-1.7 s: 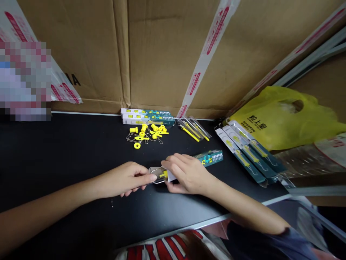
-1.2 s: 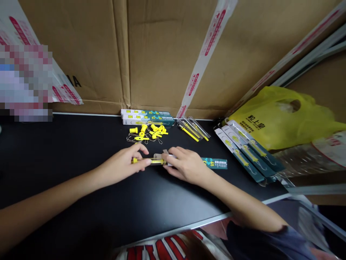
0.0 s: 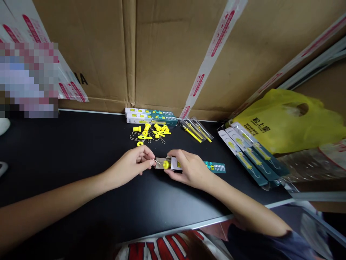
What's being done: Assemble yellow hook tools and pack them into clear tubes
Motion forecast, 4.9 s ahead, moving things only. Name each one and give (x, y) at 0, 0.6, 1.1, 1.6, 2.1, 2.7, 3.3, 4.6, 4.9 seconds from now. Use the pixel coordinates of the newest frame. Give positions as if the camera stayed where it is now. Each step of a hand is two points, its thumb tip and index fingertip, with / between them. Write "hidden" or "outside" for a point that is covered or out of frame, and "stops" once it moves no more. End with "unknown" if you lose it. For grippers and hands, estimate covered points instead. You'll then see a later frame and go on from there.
teal and white carton: (196, 165) (193, 171) (191, 170) (174, 158) (169, 160) (156, 169) (157, 179) (156, 183) (156, 182)
left hand: (156, 162)/(153, 161) (163, 172)/(163, 176) (157, 172)/(160, 170) (149, 155)/(149, 148) (143, 140)/(135, 128) (150, 146)/(142, 129) (151, 153)/(146, 136) (143, 135)/(147, 133) (144, 135)/(148, 134)
right hand: (166, 171)/(168, 158) (161, 180)/(163, 164) (158, 179)/(161, 164) (179, 166)/(182, 160) (164, 157)/(163, 148) (150, 143)/(152, 131) (148, 144)/(151, 137) (144, 153)/(150, 142) (145, 152)/(150, 142)

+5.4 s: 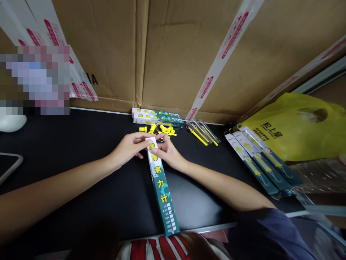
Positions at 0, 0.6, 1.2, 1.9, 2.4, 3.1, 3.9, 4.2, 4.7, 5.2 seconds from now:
teal and white carton: (161, 183) (141, 137) (139, 132) (133, 121) (134, 122) (133, 122) (133, 121) (133, 121) (135, 123) (153, 112)
left hand: (155, 142)/(156, 137) (123, 107)/(123, 103) (115, 105)/(117, 103) (102, 101)/(104, 96) (106, 102)/(106, 98) (105, 100)/(104, 97) (106, 102)/(105, 99) (105, 102)/(104, 99) (109, 108)/(109, 105) (123, 113)/(124, 104)
right hand: (151, 150)/(156, 142) (150, 155)/(148, 139) (154, 153)/(155, 141) (165, 139)/(164, 144) (162, 138)/(160, 146) (164, 136)/(162, 142) (163, 136)/(161, 142) (163, 137)/(163, 144) (164, 136)/(164, 141) (187, 115)/(186, 118)

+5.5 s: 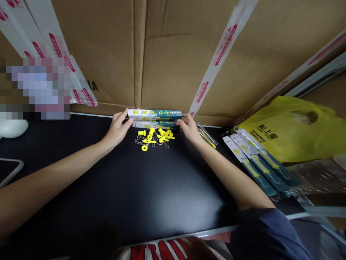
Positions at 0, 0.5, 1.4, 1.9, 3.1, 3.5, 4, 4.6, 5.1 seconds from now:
yellow rod with spring: hidden hidden (192, 137) (189, 139) (153, 163) (149, 161) (150, 169) (150, 160) (150, 165)
yellow ring cap: (144, 148) (144, 148) (144, 148) (144, 148) (144, 148) (144, 148) (146, 149) (165, 157) (162, 165)
right hand: (178, 119)/(179, 116) (178, 120)/(180, 114) (194, 140)/(197, 139) (192, 141)/(192, 143) (168, 159)/(167, 156) (160, 147)/(156, 143) (146, 152)/(142, 144) (166, 161)/(162, 154) (162, 169)/(159, 161)

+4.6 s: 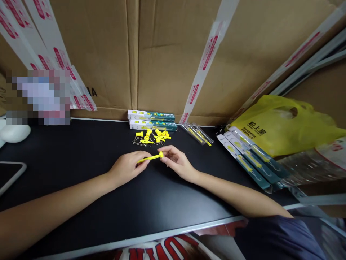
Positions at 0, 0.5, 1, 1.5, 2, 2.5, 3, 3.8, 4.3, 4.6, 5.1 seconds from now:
yellow rod with spring: (148, 159) (148, 164) (149, 163) (151, 170) (149, 167) (150, 166) stops
yellow ring cap: (161, 155) (159, 162) (162, 160) (157, 169) (151, 167) hidden hidden hidden hidden hidden hidden
left hand: (149, 161)/(152, 160) (150, 165)/(153, 164) (150, 165)/(153, 164) (155, 177)/(157, 165) (150, 170)/(154, 165) (153, 169)/(157, 165) (151, 166)/(159, 162) stops
right hand: (163, 159)/(159, 152) (159, 167)/(156, 160) (162, 161)/(160, 160) (156, 172)/(161, 174) (161, 166)/(161, 169) (160, 166)/(161, 168) (163, 163)/(162, 167) (166, 155)/(166, 153) (167, 154)/(164, 144) (168, 153)/(169, 149) (167, 151)/(167, 148)

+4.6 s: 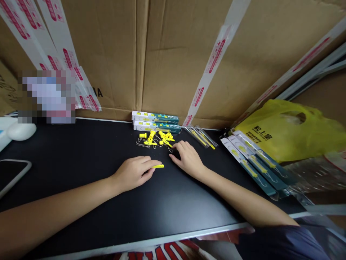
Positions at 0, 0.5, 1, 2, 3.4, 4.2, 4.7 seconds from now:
yellow rod with spring: (154, 167) (155, 166) (154, 167) (155, 168) (152, 166) (154, 174) (154, 178)
metal wire hook: (170, 150) (170, 150) (171, 147) hidden (164, 166) (165, 174) (164, 179)
small yellow connector piece: (166, 142) (166, 142) (167, 141) (173, 148) (170, 152) stops
left hand: (153, 168)/(161, 164) (153, 168)/(161, 164) (153, 168)/(161, 165) (154, 169)/(161, 166) (152, 167)/(160, 165) (159, 178)/(159, 177) (158, 178)/(156, 183)
right hand: (171, 155)/(172, 150) (171, 153)/(170, 149) (171, 151)/(169, 146) (183, 152)/(184, 152) (164, 169)/(162, 169) (164, 179)/(164, 170) (162, 180)/(165, 182)

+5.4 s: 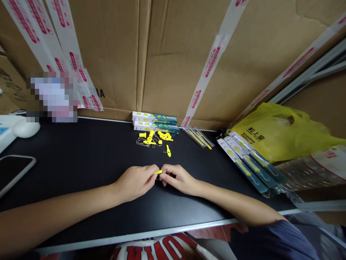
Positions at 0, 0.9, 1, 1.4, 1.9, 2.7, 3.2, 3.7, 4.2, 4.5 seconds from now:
right hand: (160, 177)/(163, 182) (163, 172)/(166, 184) (163, 172)/(165, 184) (161, 172)/(160, 184) (161, 172)/(162, 185) (161, 175)/(160, 171) (161, 171)/(166, 171) (160, 176)/(164, 176) (161, 176)/(164, 180) (160, 179)/(166, 183)

